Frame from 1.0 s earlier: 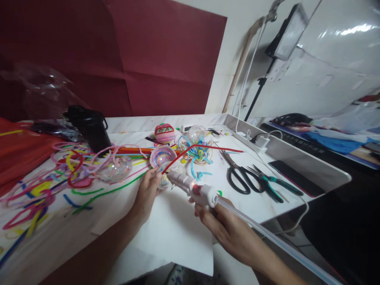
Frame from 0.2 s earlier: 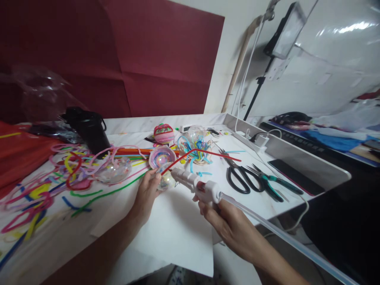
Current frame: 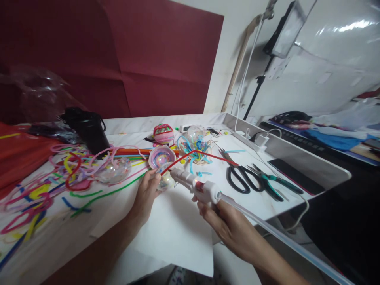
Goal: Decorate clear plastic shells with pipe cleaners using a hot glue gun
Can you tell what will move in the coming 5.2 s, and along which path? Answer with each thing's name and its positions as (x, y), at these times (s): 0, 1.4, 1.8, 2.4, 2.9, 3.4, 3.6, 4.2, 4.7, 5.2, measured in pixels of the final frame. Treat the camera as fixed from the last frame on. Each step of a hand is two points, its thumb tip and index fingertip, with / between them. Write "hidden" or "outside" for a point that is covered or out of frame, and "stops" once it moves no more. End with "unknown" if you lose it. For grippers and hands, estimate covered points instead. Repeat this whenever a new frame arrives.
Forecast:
white hot glue gun: (198, 187) (201, 185) (194, 190) (200, 187) (201, 186) (206, 184) (207, 184) (208, 184) (213, 183) (216, 183)
long red pipe cleaner: (195, 151) (195, 151) (195, 149) (195, 151) (195, 152) (196, 151) (196, 147) (198, 147) stops
right hand: (201, 205)/(197, 209) (203, 201)/(197, 203) (198, 207)/(193, 210) (202, 203)/(198, 208) (203, 203)/(199, 208) (207, 201)/(201, 203) (207, 200)/(201, 203) (208, 199)/(202, 201) (213, 199)/(207, 205) (216, 198)/(209, 205)

